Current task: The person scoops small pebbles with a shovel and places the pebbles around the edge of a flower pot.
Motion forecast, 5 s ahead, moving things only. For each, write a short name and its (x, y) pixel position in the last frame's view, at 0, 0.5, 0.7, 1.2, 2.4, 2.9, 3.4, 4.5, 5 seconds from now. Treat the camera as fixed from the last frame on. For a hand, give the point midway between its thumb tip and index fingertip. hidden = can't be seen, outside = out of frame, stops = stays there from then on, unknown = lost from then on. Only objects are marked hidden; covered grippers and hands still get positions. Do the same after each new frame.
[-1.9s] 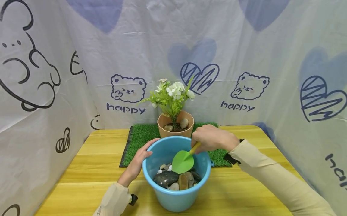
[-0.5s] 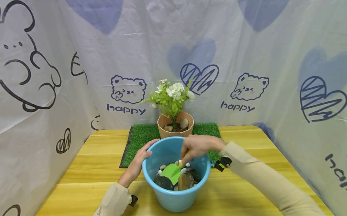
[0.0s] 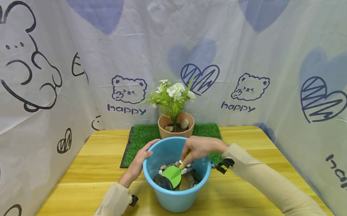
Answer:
green shovel with yellow handle: (176, 172) (177, 167) (178, 165) (182, 164) (189, 154) (192, 151) (193, 142) (190, 126) (186, 125)
large dark oval stone: (163, 182) (162, 176) (162, 175) (166, 173) (175, 156) (178, 153) (178, 143) (177, 125) (174, 125)
right hand: (181, 162) (184, 156) (185, 155) (190, 153) (198, 147) (200, 144) (200, 137) (196, 124) (192, 123)

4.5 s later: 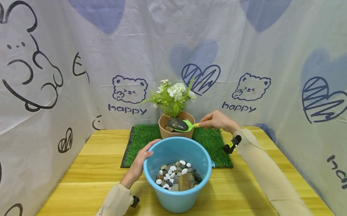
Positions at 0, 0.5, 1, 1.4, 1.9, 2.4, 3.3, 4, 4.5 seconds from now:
green shovel with yellow handle: (190, 126) (187, 125) (185, 126) (185, 127) (186, 125) (188, 122) stops
right hand: (197, 124) (192, 123) (191, 123) (191, 124) (189, 123) (193, 119) (194, 120) (197, 121) (198, 123)

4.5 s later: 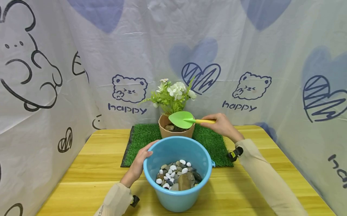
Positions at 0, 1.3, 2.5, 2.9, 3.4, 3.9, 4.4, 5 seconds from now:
green shovel with yellow handle: (188, 120) (183, 148) (181, 153) (182, 153) (184, 156) (191, 158) (191, 158) (191, 165)
right hand: (198, 123) (192, 142) (192, 145) (193, 146) (193, 147) (198, 150) (197, 150) (196, 156)

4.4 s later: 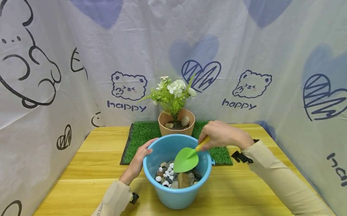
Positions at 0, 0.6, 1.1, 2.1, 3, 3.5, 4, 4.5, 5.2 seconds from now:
green shovel with yellow handle: (190, 156) (191, 162) (190, 167) (183, 177) (184, 173) (182, 171) (181, 166) (184, 161) (188, 153)
large brown oblong stone: (184, 180) (182, 180) (175, 183) (172, 187) (171, 184) (166, 179) (164, 175) (166, 165) (170, 156)
right hand: (197, 148) (196, 154) (196, 155) (189, 168) (190, 162) (189, 159) (188, 156) (193, 151) (197, 147)

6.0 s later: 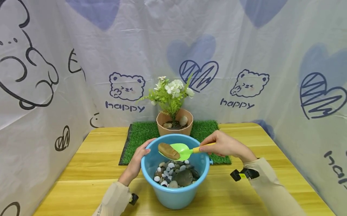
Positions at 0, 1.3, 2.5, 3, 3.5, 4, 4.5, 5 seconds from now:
green shovel with yellow handle: (187, 152) (186, 149) (188, 147) (192, 139) (192, 124) (187, 121) stops
large brown oblong stone: (169, 151) (168, 148) (172, 145) (176, 133) (178, 119) (174, 120) (172, 119) (174, 122)
right hand: (197, 148) (195, 146) (198, 146) (202, 138) (200, 127) (194, 121) stops

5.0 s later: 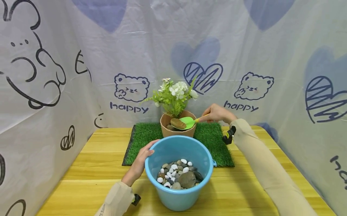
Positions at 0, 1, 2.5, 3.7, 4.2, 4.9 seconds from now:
green shovel with yellow handle: (190, 122) (187, 122) (181, 119) (184, 119) (186, 122) (185, 134)
large brown oblong stone: (178, 124) (173, 125) (170, 127) stops
right hand: (198, 121) (192, 121) (188, 119) (191, 120) (195, 123) (198, 134)

